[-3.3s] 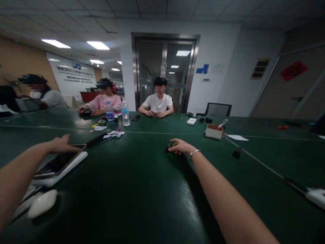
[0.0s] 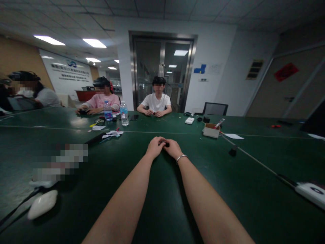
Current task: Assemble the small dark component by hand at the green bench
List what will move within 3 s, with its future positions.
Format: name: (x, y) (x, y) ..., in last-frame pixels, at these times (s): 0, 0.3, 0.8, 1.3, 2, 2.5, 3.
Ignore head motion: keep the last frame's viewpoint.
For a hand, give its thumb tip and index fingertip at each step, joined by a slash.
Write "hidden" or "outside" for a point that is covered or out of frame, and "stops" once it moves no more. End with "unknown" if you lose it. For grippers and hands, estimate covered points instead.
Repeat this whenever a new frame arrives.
left hand: (164, 144)/(166, 141) (162, 144)/(163, 141) (163, 144)/(163, 142) (163, 143)/(163, 143) (161, 138)/(160, 149) (161, 138)/(160, 148) (162, 141)/(163, 142)
right hand: (163, 146)/(163, 144) (165, 145)/(165, 141) (166, 143)/(167, 143) (166, 143)/(167, 142) (165, 148)/(165, 142) (163, 144)/(164, 145) (166, 139)/(167, 144)

